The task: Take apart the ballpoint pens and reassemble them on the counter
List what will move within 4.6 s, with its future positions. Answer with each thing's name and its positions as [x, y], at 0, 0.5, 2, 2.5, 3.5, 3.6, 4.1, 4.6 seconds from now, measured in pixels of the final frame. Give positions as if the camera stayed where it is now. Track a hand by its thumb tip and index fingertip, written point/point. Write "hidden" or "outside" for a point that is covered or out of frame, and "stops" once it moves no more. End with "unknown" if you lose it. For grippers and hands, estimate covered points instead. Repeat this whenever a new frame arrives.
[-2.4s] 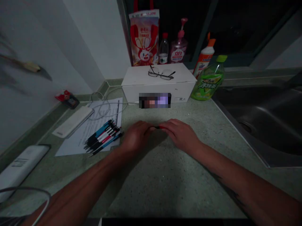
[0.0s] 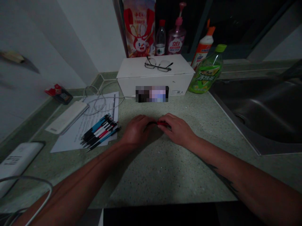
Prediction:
black pen grip section: [152, 123] [152, 123] [143, 121] [145, 121] [145, 122] [147, 122] [149, 126] [157, 126]
thin white ink refill: hidden hidden [155, 116] [157, 116] [167, 115] [165, 117] [159, 132] [160, 132]
left hand: [152, 124]/[155, 124] [151, 124]/[155, 124] [146, 119]/[147, 121] [147, 120]/[149, 121] [148, 122]/[150, 122] [148, 123]/[150, 124] [153, 125]/[156, 119] [161, 132]/[161, 121]
right hand: [159, 125]/[157, 124] [160, 125]/[157, 124] [167, 122]/[161, 124] [165, 119]/[162, 118] [173, 114]/[171, 118] [172, 116]/[170, 118] [162, 130]/[160, 126] [159, 136]/[156, 135]

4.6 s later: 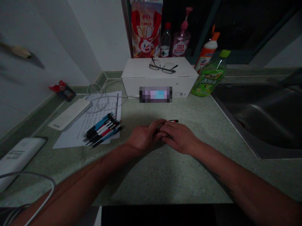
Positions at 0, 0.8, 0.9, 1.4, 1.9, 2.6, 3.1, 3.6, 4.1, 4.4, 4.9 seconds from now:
black pen grip section: [159, 126] [163, 121] [162, 122] [163, 123] [164, 123] [165, 137] [166, 126] [165, 125] stops
left hand: [164, 133]/[163, 122] [155, 122]/[157, 123] [156, 123]/[157, 123] [156, 124]/[159, 123] [156, 124]/[159, 124] [148, 125]/[151, 127] [153, 124]/[155, 125] [157, 125]/[159, 126] [157, 125]/[160, 125] [156, 125]/[158, 124] [155, 125]/[158, 123]
right hand: [161, 136]/[158, 135] [165, 123]/[165, 123] [166, 123]/[165, 125] [164, 126]/[163, 121] [165, 124]/[163, 125] [161, 140]/[161, 138] [164, 128]/[164, 126] [165, 126]/[164, 127] [164, 126]/[163, 125] [164, 126]/[164, 123] [164, 126]/[163, 122]

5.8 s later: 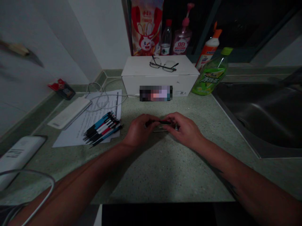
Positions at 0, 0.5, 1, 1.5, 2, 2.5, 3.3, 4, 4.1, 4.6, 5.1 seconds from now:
red pen barrel: [165, 121] [165, 121] [165, 121] [165, 121] [165, 121] [165, 121] [167, 121] [165, 126] [165, 126] [167, 118] [172, 114]
black pen grip section: [165, 122] [164, 123] [165, 125] [168, 141] [169, 138] stops
thin white ink refill: [162, 131] [162, 131] [162, 131] [162, 131] [162, 131] [162, 131] [166, 130] [162, 129] [162, 129] [164, 129] [162, 118]
left hand: [156, 123]/[158, 122] [156, 124]/[160, 124] [158, 125]/[161, 126] [162, 139]/[163, 141] [151, 126]/[154, 130] [151, 127]/[154, 130] [158, 127]/[159, 127] [155, 124]/[157, 125] [156, 123]/[157, 125] [156, 125]/[157, 125] [149, 119]/[151, 120]
right hand: [164, 125]/[164, 122] [166, 123]/[164, 126] [164, 126]/[163, 126] [169, 132]/[167, 131] [170, 130]/[169, 132] [170, 130]/[170, 131] [167, 122]/[165, 121] [164, 126]/[165, 126] [164, 126]/[163, 125] [166, 121]/[164, 120] [174, 116]/[169, 115]

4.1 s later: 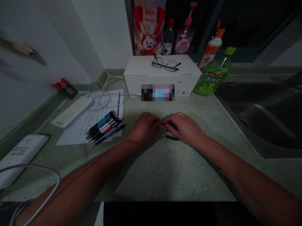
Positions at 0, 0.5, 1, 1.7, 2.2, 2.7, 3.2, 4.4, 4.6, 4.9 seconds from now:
red pen barrel: [168, 125] [170, 117] [174, 114] [175, 113] [170, 115] [171, 113] [173, 111] [169, 118] [168, 121] [167, 122]
black pen grip section: [171, 137] [171, 137] [171, 137] [171, 137] [171, 137] [169, 136] [152, 113] [159, 118] [160, 121] [158, 122]
thin white ink refill: [164, 128] [166, 129] [165, 117] [160, 114] [161, 113] [161, 113] [164, 111] hidden hidden hidden
left hand: [158, 123]/[159, 124] [158, 125]/[159, 124] [151, 118]/[153, 120] [147, 115]/[151, 118] [162, 125]/[164, 120] [166, 136]/[166, 136] [148, 115]/[150, 115] [154, 119]/[158, 119] [156, 121]/[159, 123] [156, 124]/[160, 125]
right hand: [166, 125]/[165, 125] [169, 121]/[166, 119] [176, 115]/[171, 115] [177, 115]/[171, 114] [176, 122]/[162, 117] [178, 119]/[165, 115] [180, 115]/[169, 112] [176, 121]/[164, 119] [174, 123]/[162, 120] [170, 124]/[161, 123]

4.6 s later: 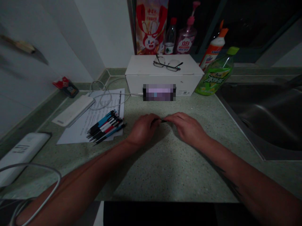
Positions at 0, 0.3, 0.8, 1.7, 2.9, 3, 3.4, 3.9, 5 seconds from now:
right hand: [175, 123]/[163, 120] [171, 124]/[162, 122] [170, 123]/[162, 121] [169, 123]/[162, 121] stops

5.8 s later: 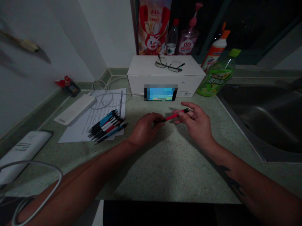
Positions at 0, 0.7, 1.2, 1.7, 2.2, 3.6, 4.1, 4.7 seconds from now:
red pen barrel: [176, 115] [175, 116] [182, 111] [174, 108] [178, 105] [181, 104] stops
black pen grip section: [160, 122] [160, 122] [168, 120] [172, 118] [181, 115] hidden [185, 114] [185, 114]
blue ballpoint pen with black grip: [111, 132] [111, 132] [111, 132] hidden hidden [172, 121] [165, 123] [166, 122]
left hand: [161, 123]/[163, 121] [161, 124]/[163, 122] [163, 126]/[164, 121] [135, 117]/[133, 117] [123, 126]/[122, 129] [164, 127]/[166, 122] [161, 124]/[161, 122] [160, 123]/[159, 123]
right hand: [178, 112]/[179, 104] [176, 112]/[174, 104] [174, 115]/[174, 114] [176, 115]/[177, 108] [179, 116]/[177, 115] [168, 122]/[169, 120] [167, 124]/[162, 124] [168, 123]/[163, 122]

